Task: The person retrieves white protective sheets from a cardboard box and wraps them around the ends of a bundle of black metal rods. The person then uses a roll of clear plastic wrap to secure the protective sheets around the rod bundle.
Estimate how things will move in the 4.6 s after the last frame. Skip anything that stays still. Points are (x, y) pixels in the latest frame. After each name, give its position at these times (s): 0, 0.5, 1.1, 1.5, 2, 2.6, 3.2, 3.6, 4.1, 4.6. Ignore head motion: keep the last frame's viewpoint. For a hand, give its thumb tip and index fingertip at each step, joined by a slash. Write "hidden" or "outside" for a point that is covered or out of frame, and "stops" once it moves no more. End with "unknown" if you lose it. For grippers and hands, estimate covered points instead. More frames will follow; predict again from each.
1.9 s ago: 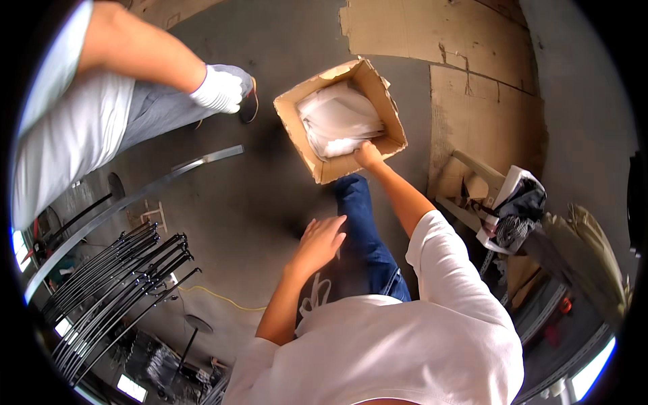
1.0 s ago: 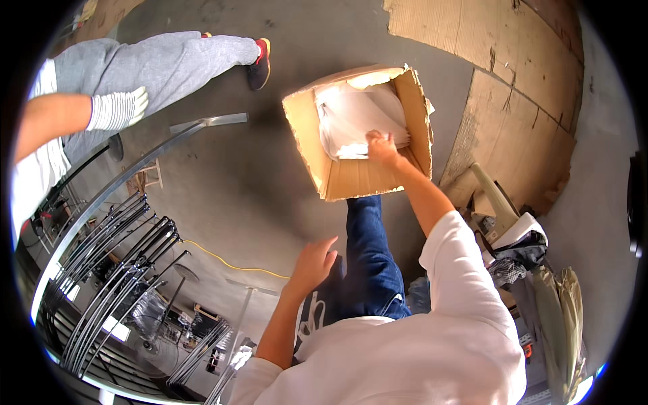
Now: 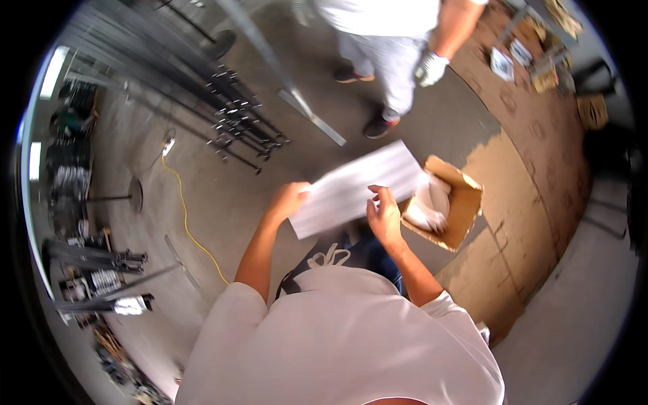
white foam protective sheet: (354, 188) (215, 213) (236, 94) (186, 93) (158, 117) (160, 154) (139, 151) (176, 129) (163, 101) (157, 90)
bundle of black metal rods: (152, 81) (152, 81) (158, 81) (153, 97) (136, 94) (170, 98) (158, 114) (154, 120) (126, 74) (122, 50)
left hand: (307, 195)/(310, 192) (229, 188)/(232, 180) (189, 103)/(184, 95) (199, 108)/(196, 114) (182, 110)/(183, 101) (227, 151)/(228, 135) (216, 172)/(218, 145) (206, 167)/(210, 152) (200, 149)/(205, 134) (185, 96)/(186, 83)
right hand: (370, 202)/(372, 188) (280, 168)/(280, 165) (267, 74)/(261, 73) (207, 77)/(202, 76) (199, 100)/(197, 101) (240, 132)/(238, 129) (229, 172)/(230, 165) (247, 151)/(251, 150) (217, 65)/(212, 59) (184, 59)/(183, 61)

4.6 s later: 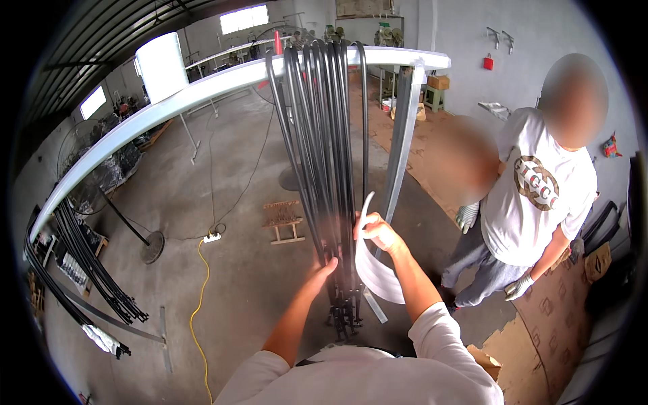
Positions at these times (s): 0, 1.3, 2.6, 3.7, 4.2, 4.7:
white foam protective sheet: (373, 265) (418, 207) (359, 303) (401, 302) (387, 315) (378, 316)
bundle of black metal rods: (312, 172) (350, 202) (298, 204) (335, 209) (333, 247) (332, 260)
left hand: (336, 260)/(333, 245) (363, 221)/(363, 215) (334, 283)/(331, 273) (372, 274)/(372, 270) (345, 294)/(353, 298) (339, 302)/(349, 297)
right hand: (362, 234)/(357, 234) (412, 195)/(403, 195) (362, 291)/(360, 290) (397, 296)/(388, 301) (378, 315)/(372, 319) (363, 314)/(360, 317)

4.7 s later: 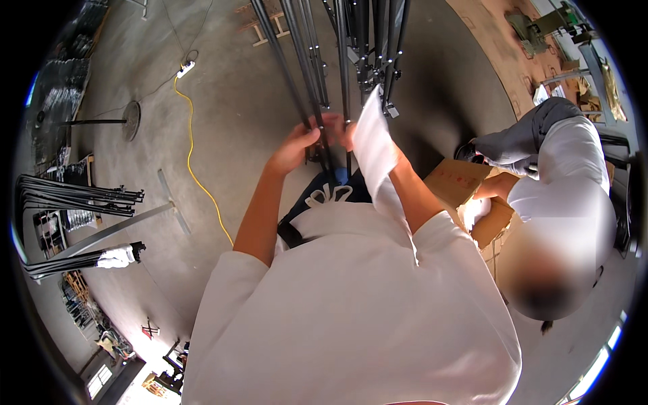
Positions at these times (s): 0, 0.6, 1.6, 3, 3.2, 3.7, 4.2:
white foam protective sheet: (375, 152) (401, 196) (353, 153) (355, 140) (347, 140) (355, 139) (349, 130)
bundle of black metal rods: (302, 66) (331, 70) (319, 82) (309, 57) (263, 39) (268, 19) (256, 8)
left hand: (318, 128)/(333, 118) (354, 128)/(370, 125) (305, 143)/(322, 130) (303, 127)/(306, 128) (295, 129)/(304, 126) (299, 124)/(299, 120) (301, 127)/(301, 126)
right hand: (353, 148)/(350, 151) (375, 178)/(376, 178) (353, 139)/(352, 135) (346, 131)/(342, 127) (337, 134)/(335, 133) (326, 135)/(327, 133) (327, 128)/(332, 125)

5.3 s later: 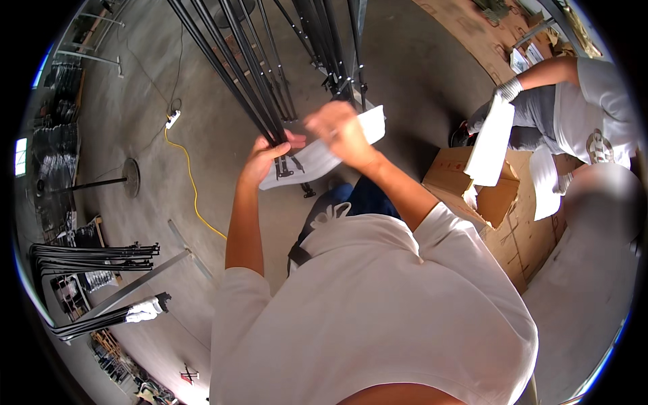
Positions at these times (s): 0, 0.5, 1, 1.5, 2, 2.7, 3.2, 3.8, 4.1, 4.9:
white foam protective sheet: (322, 155) (334, 145) (330, 148) (335, 154) (350, 157) (354, 146) (356, 145) (336, 157) (340, 169) (332, 169)
bundle of black metal rods: (233, 69) (253, 76) (232, 40) (249, 65) (272, 77) (282, 76) (278, 76) (268, 84) (272, 83) (267, 87)
left hand: (288, 144)/(291, 137) (305, 152)/(301, 141) (298, 158)/(293, 148) (303, 164)/(299, 155) (322, 162)/(319, 137) (330, 151)/(330, 130) (331, 156)/(332, 124) (312, 162)/(318, 137) (314, 163)/(320, 138) (301, 178)/(311, 145)
right hand: (318, 122)/(317, 121) (342, 76)/(339, 63) (339, 61)/(336, 47) (321, 85)/(323, 72) (327, 111)/(324, 111) (356, 110)/(333, 102) (345, 94)/(353, 99) (337, 150)/(340, 128) (344, 154)/(349, 149) (329, 138)/(325, 139)

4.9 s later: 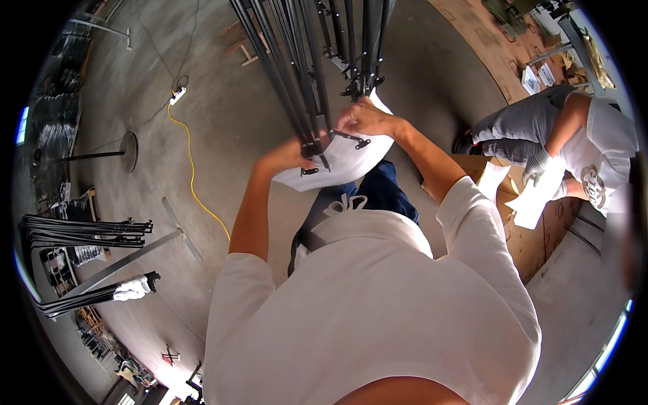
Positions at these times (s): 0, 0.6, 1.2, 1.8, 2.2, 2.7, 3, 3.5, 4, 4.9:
white foam protective sheet: (344, 162) (335, 159) (349, 164) (351, 173) (344, 179) (353, 176) (357, 175) (354, 166) (344, 151) (349, 162)
bundle of black metal rods: (289, 71) (296, 70) (298, 67) (299, 68) (292, 66) (293, 59) (289, 52) (263, 21) (278, 15) (255, 7)
left hand: (312, 167)/(326, 135) (308, 173)/(318, 139) (316, 162)/(326, 151) (298, 149)/(298, 150) (318, 147)/(323, 135) (343, 147)/(346, 145) (339, 147)/(341, 145) (327, 155)/(333, 139) (307, 149)/(316, 138) (316, 140)/(323, 130)
right hand: (345, 131)/(341, 131) (334, 117)/(334, 123) (334, 141)/(325, 145) (325, 146)/(313, 151) (327, 145)/(309, 144) (372, 159)/(369, 160) (365, 156)/(361, 161) (344, 160)/(339, 155) (345, 143)/(348, 140) (344, 146)/(345, 145)

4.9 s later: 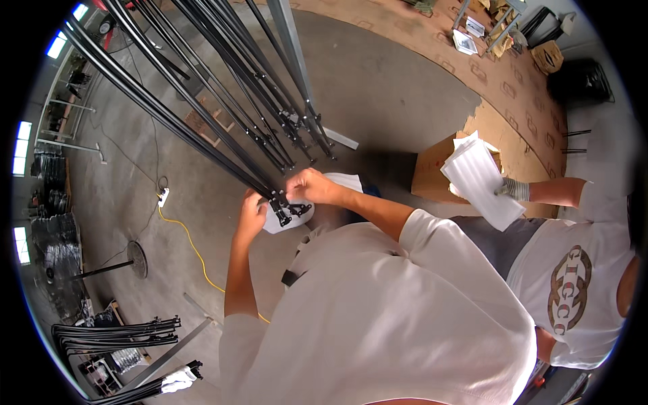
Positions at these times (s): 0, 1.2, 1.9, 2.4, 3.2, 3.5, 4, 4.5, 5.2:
white foam protective sheet: (302, 208) (300, 193) (307, 205) (325, 199) (345, 220) (348, 239) (342, 235) (339, 243) (324, 251)
bundle of black metal rods: (172, 116) (211, 123) (204, 123) (207, 117) (266, 72) (266, 145) (263, 171) (255, 170) (273, 191)
left hand: (266, 201)/(268, 190) (287, 185)/(283, 180) (293, 184)/(289, 168) (301, 184)/(299, 170) (336, 208)/(335, 192) (326, 222)/(328, 209) (326, 230)/(335, 209) (325, 233)/(329, 211) (295, 241)/(299, 236)
right hand: (288, 197)/(291, 195) (290, 168)/(280, 165) (300, 184)/(297, 171) (321, 179)/(330, 154) (353, 184)/(344, 176) (367, 205)/(360, 205) (349, 205)/(348, 204) (338, 214)/(337, 213) (328, 219)/(332, 222)

